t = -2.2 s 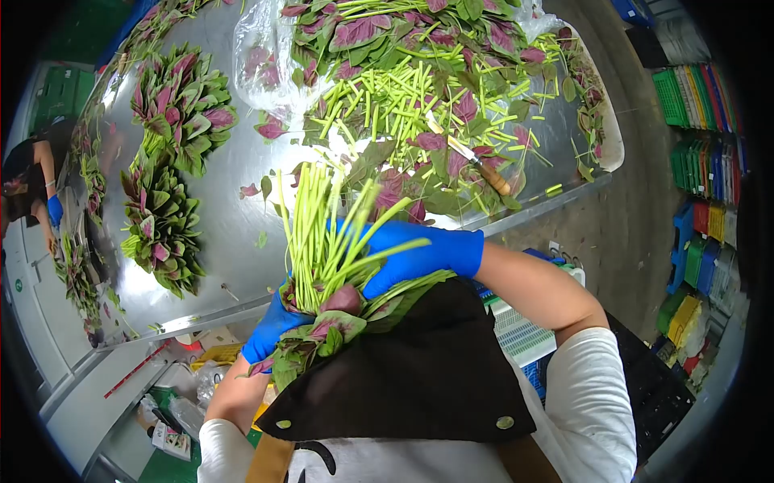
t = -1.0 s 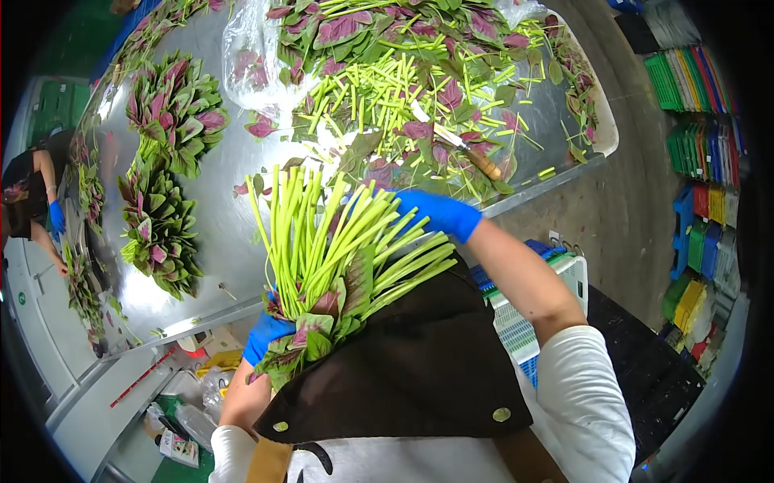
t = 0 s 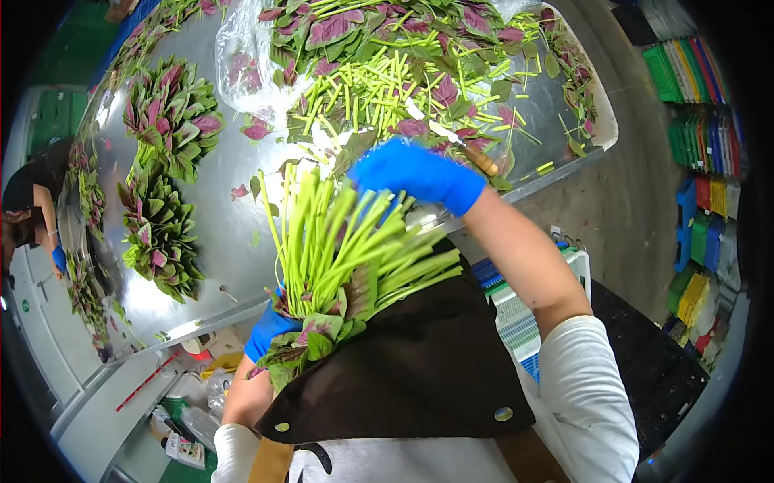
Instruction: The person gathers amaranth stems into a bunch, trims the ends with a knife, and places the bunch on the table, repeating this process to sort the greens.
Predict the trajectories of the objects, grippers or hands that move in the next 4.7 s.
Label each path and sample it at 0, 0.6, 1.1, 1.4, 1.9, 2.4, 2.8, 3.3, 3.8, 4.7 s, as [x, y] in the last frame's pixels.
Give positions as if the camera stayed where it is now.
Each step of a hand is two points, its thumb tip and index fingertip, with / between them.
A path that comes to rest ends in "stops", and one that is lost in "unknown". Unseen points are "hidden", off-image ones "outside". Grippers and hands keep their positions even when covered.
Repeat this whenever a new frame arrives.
bunch of amaranth greens: [329, 284] [324, 285] [332, 289] [334, 289] [334, 286] [322, 282] [315, 282] [317, 283] [328, 294] [332, 306]
left hand: [311, 319]/[308, 278] [318, 324]/[319, 277] [321, 327]/[321, 278] [318, 326]/[324, 279] [319, 320]/[327, 279] [296, 294]/[311, 263] [294, 293]/[309, 263] [298, 307]/[309, 266] [314, 328]/[324, 273] [286, 261]/[309, 211]
right hand: [375, 182]/[361, 182] [381, 244]/[363, 239] [375, 137]/[360, 117] [394, 155]/[362, 151] [364, 195]/[353, 182] [370, 234]/[350, 233] [368, 255]/[342, 233] [385, 172]/[368, 160] [445, 78]/[433, 55] [423, 314]/[388, 276]

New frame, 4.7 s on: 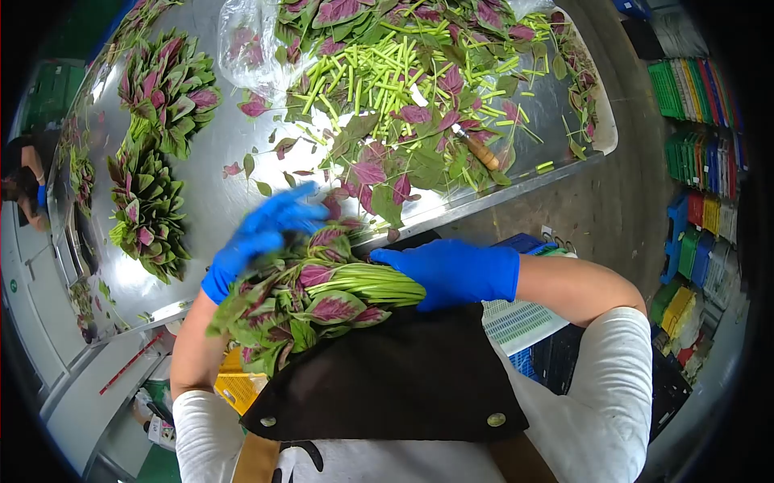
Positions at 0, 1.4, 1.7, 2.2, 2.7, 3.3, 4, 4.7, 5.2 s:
bunch of amaranth greens: [324, 292] [324, 173] [325, 171] [324, 170] [306, 159] [309, 86] [196, 75] [181, 65] [343, 95]
left hand: [279, 242]/[305, 191] [329, 246]/[342, 227] [363, 243]/[358, 219] [350, 246]/[350, 224] [312, 250]/[326, 221] [271, 161]/[281, 150] [179, 108]/[185, 118] [157, 79]/[181, 71] [330, 180]/[353, 177]
right hand: [417, 304]/[383, 264] [362, 236]/[354, 217] [335, 229]/[338, 210] [350, 237]/[346, 215] [348, 236]/[336, 217] [416, 108]/[409, 99] [571, 26]/[568, 32] [586, 17]/[586, 25] [374, 145]/[359, 158]

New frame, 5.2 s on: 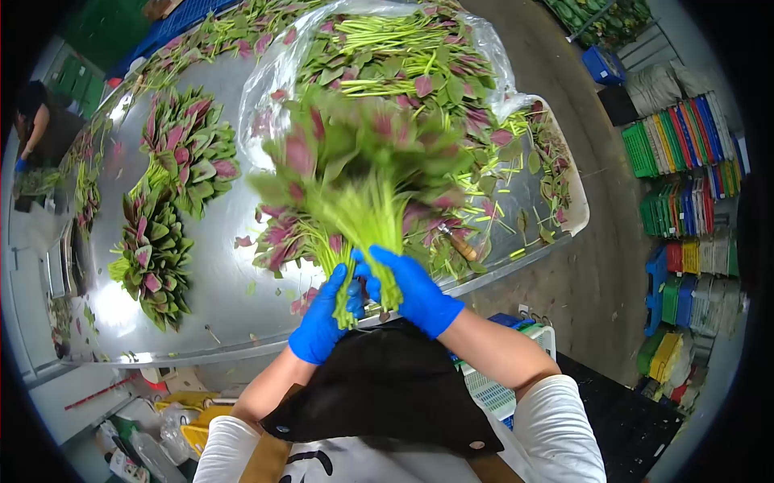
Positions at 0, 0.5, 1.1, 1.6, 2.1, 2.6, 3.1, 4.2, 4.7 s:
bunch of amaranth greens: [357, 199] [346, 222] [356, 226] [351, 218] [262, 203] [231, 182] [231, 201] [340, 224] [342, 223]
left hand: [341, 268]/[358, 267] [363, 270]/[368, 267] [362, 286]/[365, 270] [321, 267]/[332, 249] [264, 253]/[266, 240] [209, 220]/[214, 217] [192, 205]/[208, 195] [359, 279]/[369, 266] [370, 283]/[374, 272]
right hand: [380, 244]/[366, 252] [367, 277]/[365, 278] [386, 280]/[379, 284] [422, 270]/[399, 266] [537, 175]/[535, 185] [568, 134]/[561, 152] [572, 115]/[559, 124] [351, 285]/[367, 241] [379, 266]/[380, 263]

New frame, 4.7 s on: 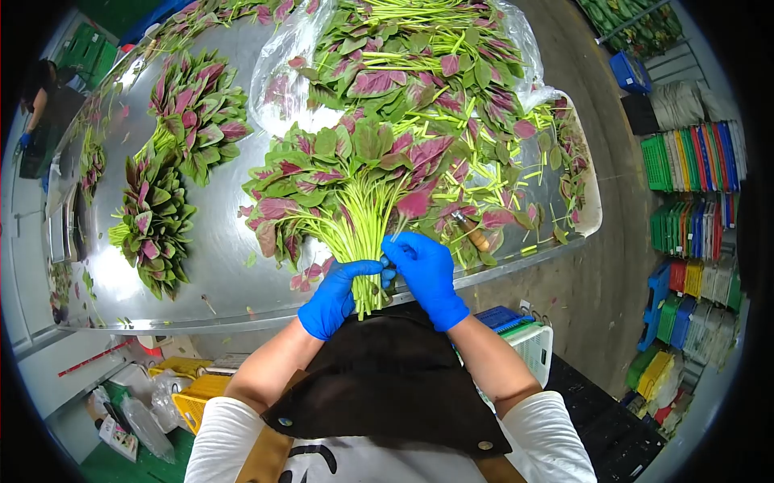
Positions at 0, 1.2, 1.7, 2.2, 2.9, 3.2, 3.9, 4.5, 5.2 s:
bunch of amaranth greens: [353, 199] [346, 203] [344, 205] [351, 206] [349, 208] [349, 212] [351, 211] [347, 213] [275, 126]
left hand: [377, 266]/[382, 254] [370, 278]/[376, 251] [371, 278]/[378, 252] [361, 274]/[375, 251] [362, 262]/[384, 256] [347, 272]/[369, 265] [342, 265]/[374, 261] [362, 280]/[374, 269] [280, 213]/[284, 182]
right hand: [388, 248]/[389, 245] [362, 224]/[366, 221] [362, 220]/[369, 221] [368, 252]/[373, 251] [419, 236]/[411, 217] [367, 288]/[366, 259] [390, 281]/[384, 252] [359, 253]/[359, 239] [383, 242]/[375, 228]

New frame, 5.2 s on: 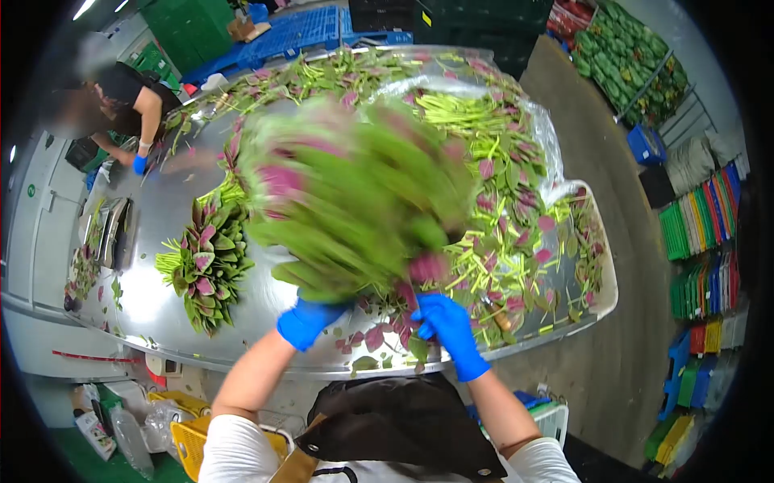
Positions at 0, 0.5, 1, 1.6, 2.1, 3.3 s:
bunch of amaranth greens: [351, 211] [328, 262] [305, 273] [280, 237] [204, 107] [269, 157]
left hand: [349, 282]/[357, 257] [269, 240]/[279, 215] [248, 245]/[263, 221] [241, 208]/[253, 189] [167, 148]/[168, 138] [248, 148]/[257, 125]
right hand: [426, 315]/[420, 304] [428, 319]/[422, 324] [335, 250]/[327, 228] [298, 223]/[297, 213] [321, 250]/[322, 250] [504, 175]/[502, 169]

